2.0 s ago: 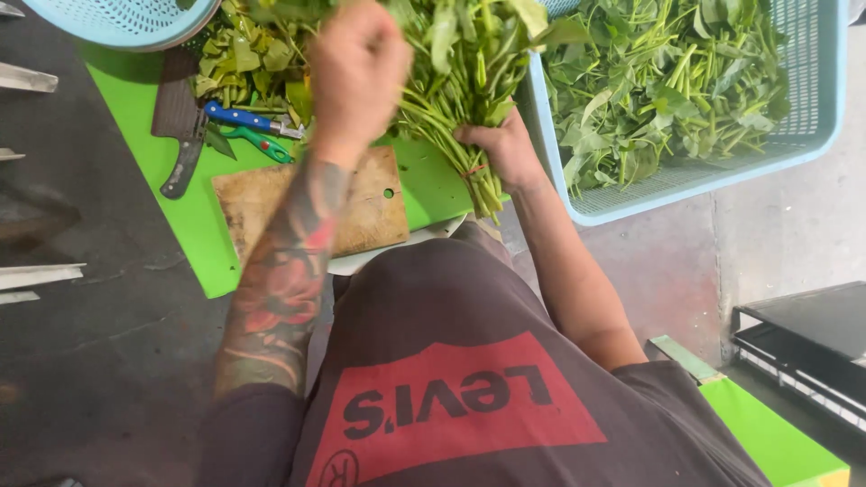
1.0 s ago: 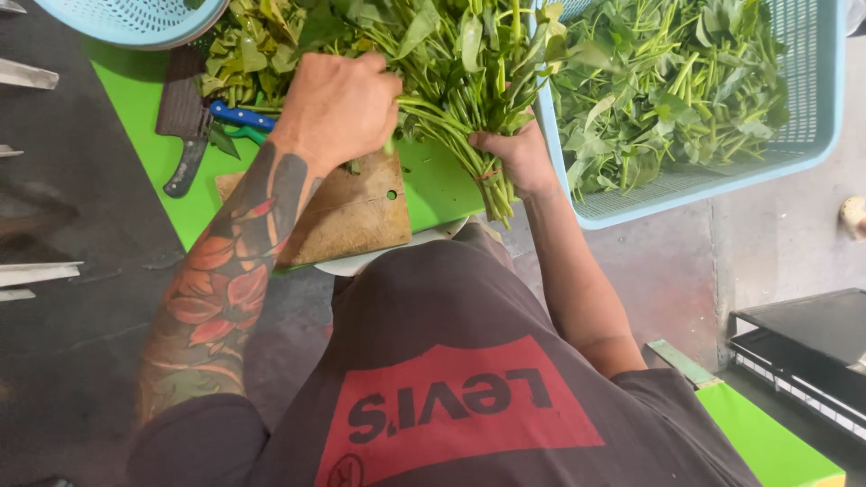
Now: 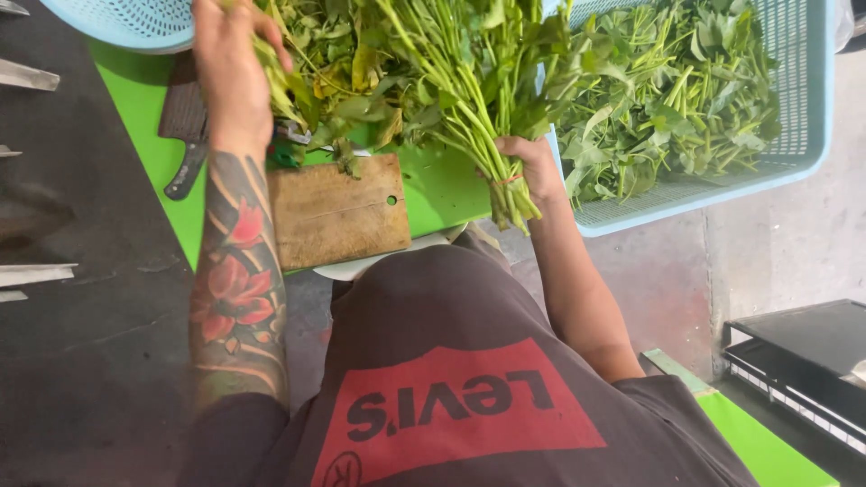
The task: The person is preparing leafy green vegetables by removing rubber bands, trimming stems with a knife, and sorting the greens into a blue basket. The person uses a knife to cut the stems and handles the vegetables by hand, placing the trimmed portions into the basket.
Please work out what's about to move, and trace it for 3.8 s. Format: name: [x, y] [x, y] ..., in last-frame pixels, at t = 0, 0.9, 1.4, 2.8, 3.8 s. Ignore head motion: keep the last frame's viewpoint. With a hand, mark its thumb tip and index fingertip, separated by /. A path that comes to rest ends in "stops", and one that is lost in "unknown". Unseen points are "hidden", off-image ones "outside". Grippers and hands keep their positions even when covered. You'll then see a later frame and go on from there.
banded bunch of water spinach: [467, 78] [512, 83] [494, 83] [478, 79] [404, 66]
left hand: [234, 3]/outside [419, 37]/[410, 35] [419, 80]/[417, 85] [403, 105]/[404, 122] [415, 93]/[360, 110]
right hand: [494, 147]/[489, 133] [518, 154]/[502, 149] [506, 155]/[491, 158] [481, 149]/[492, 112] [464, 167]/[461, 109]

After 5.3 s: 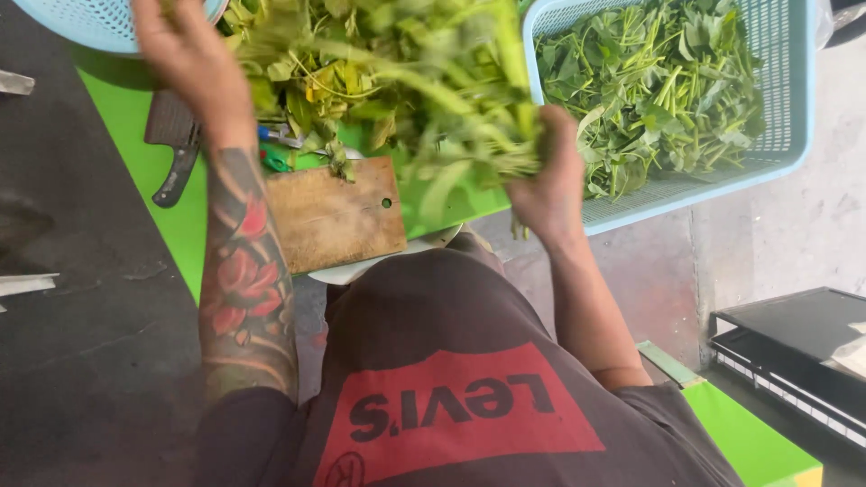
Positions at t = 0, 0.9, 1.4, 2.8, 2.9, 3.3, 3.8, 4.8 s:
banded bunch of water spinach: [447, 88] [587, 65] [595, 60] [624, 79] [626, 81] [631, 82] [620, 85] [617, 94]
left hand: outside [494, 98]/[499, 91] [587, 73]/[573, 76] [623, 107]/[616, 103] [624, 103]/[618, 106] [645, 123]/[633, 125] [635, 130]/[635, 134] [658, 153]/[639, 173]
right hand: [486, 165]/[533, 112] [620, 129]/[628, 113] [575, 94]/[588, 103] [647, 95]/[645, 100] [649, 92]/[651, 100] [638, 90]/[633, 93] [609, 113]/[612, 112] [599, 112]/[604, 107]

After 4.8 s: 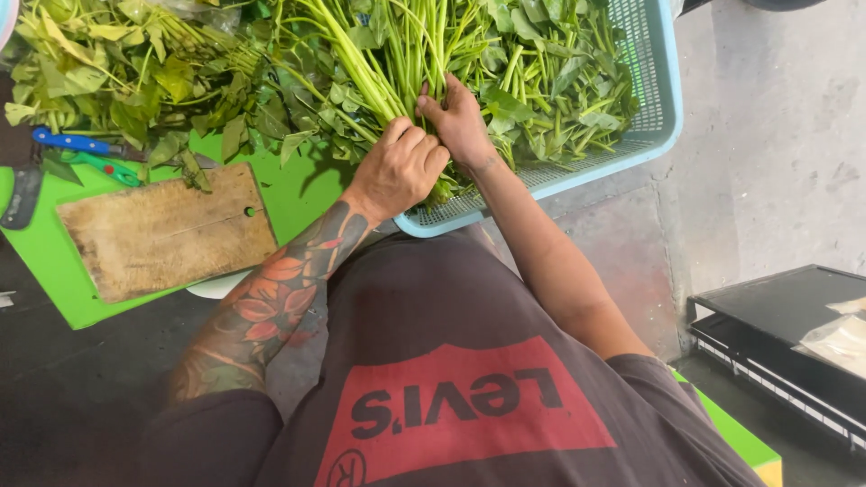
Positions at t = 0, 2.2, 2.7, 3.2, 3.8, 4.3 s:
banded bunch of water spinach: [406, 78] [396, 79] [499, 75] [522, 94] [601, 37] [586, 56]
left hand: [437, 143]/[430, 166] [147, 33]/outside [360, 128]/[356, 109] [535, 123]/[516, 118] [642, 122]/[622, 101] [305, 204]/[267, 198]
right hand: [416, 98]/[420, 93] [386, 167]/[435, 77] [517, 113]/[485, 96] [569, 165]/[527, 174] [578, 70]/[597, 50] [595, 81]/[594, 48]

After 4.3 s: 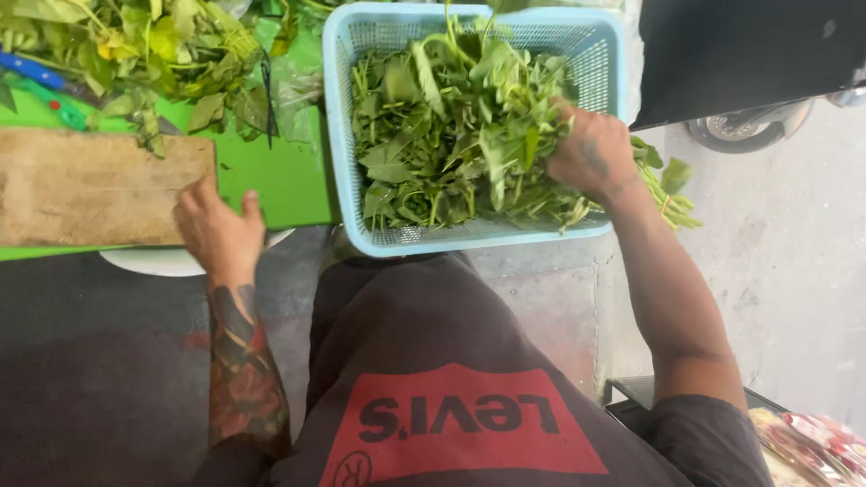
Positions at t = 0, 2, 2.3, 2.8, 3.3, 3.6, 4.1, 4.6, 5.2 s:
banded bunch of water spinach: [548, 135] [501, 145] [511, 138] [539, 128] [540, 142] [527, 139] [527, 149] [535, 122] [555, 148]
blue-handled knife: [68, 85] [42, 137] [262, 160] [329, 159] [392, 158] [429, 153] [437, 160] [453, 155] [373, 151]
left hand: [257, 196]/[219, 179] [32, 229]/[43, 233] [241, 205]/[242, 197] [398, 176]/[399, 160] [392, 186]/[383, 156] [417, 189]/[412, 167] [423, 192]/[423, 173] [430, 196]/[433, 178] [371, 197]/[369, 160]
right hand: [551, 158]/[556, 131] [494, 171]/[493, 131] [499, 162]/[493, 132] [535, 123]/[521, 110] [541, 158]/[519, 127] [500, 139]/[506, 156] [488, 142]/[487, 126] [492, 106]/[510, 117] [451, 117]/[465, 109]

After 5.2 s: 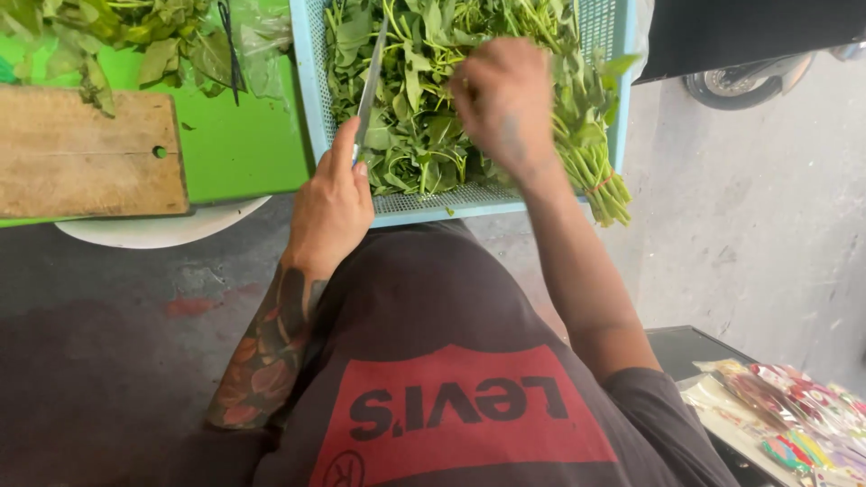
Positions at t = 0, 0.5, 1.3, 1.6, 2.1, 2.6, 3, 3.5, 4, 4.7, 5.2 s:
banded bunch of water spinach: [566, 108] [566, 108] [566, 108] [566, 108] [566, 108] [566, 108] [566, 108] [586, 113] [585, 114] [545, 123] [542, 121]
blue-handled knife: [364, 115] [377, 73] [392, 59] [382, 61] [427, 52] [423, 34] outside [403, 74] [406, 95] [451, 125] [457, 127]
left hand: [362, 166]/[359, 124] [407, 119]/[399, 109] [422, 109]/[403, 108] [415, 108]/[395, 111] [439, 97]/[429, 79] [444, 79]/[433, 73] outside [386, 126]/[379, 89] [393, 148]/[387, 109] [430, 163]/[430, 129] [433, 158]/[436, 130]
right hand: [451, 74]/[467, 65] [463, 94]/[461, 98] [485, 85]/[483, 87] [482, 96]/[473, 93] [484, 148]/[492, 158] [476, 138]/[487, 150] [454, 142]/[494, 104] [550, 145]/[602, 98] [554, 157]/[581, 108] [488, 131]/[540, 66] [497, 118]/[520, 114]

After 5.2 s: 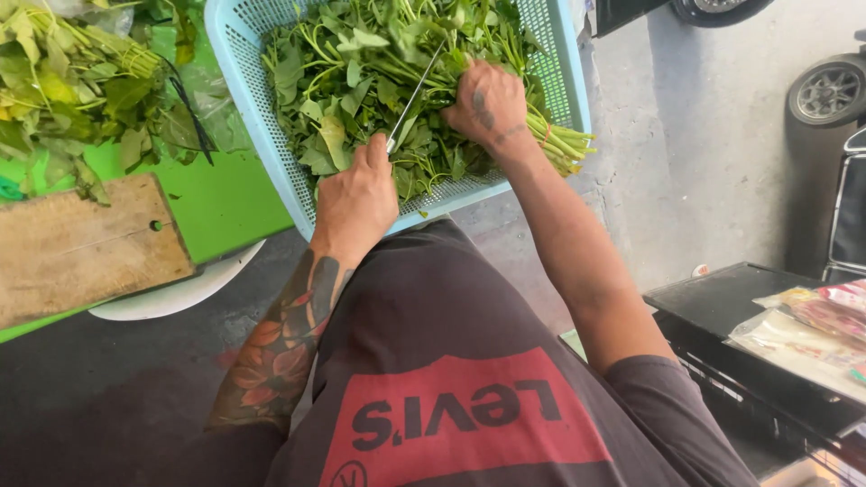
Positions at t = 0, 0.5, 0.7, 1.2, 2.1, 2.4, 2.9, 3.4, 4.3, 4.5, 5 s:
banded bunch of water spinach: [490, 97] [486, 104] [486, 94] [507, 59] [514, 79] stops
blue-handled knife: [399, 129] [374, 123] [364, 120] [340, 115] [322, 98] [325, 53] [326, 73] [262, 145] [156, 263] [131, 291] [344, 84]
left hand: [385, 165]/[380, 137] [400, 138]/[399, 122] [390, 144]/[394, 132] [348, 159]/[332, 135] [406, 111]/[379, 87] [347, 81]/[339, 86] [353, 114]/[340, 89] [226, 227]/[215, 241] [99, 318]/[56, 323] [181, 228]/[151, 232] [350, 130]/[331, 106]
right hand: [450, 106]/[471, 96] [443, 108]/[456, 92] [456, 97]/[469, 91] [466, 67]/[516, 28] [409, 77]/[410, 87] [448, 46]/[440, 48] [408, 101]/[410, 88] [280, 217]/[270, 212] [196, 343]/[192, 312] [254, 276]/[265, 253] [437, 128]/[443, 99]

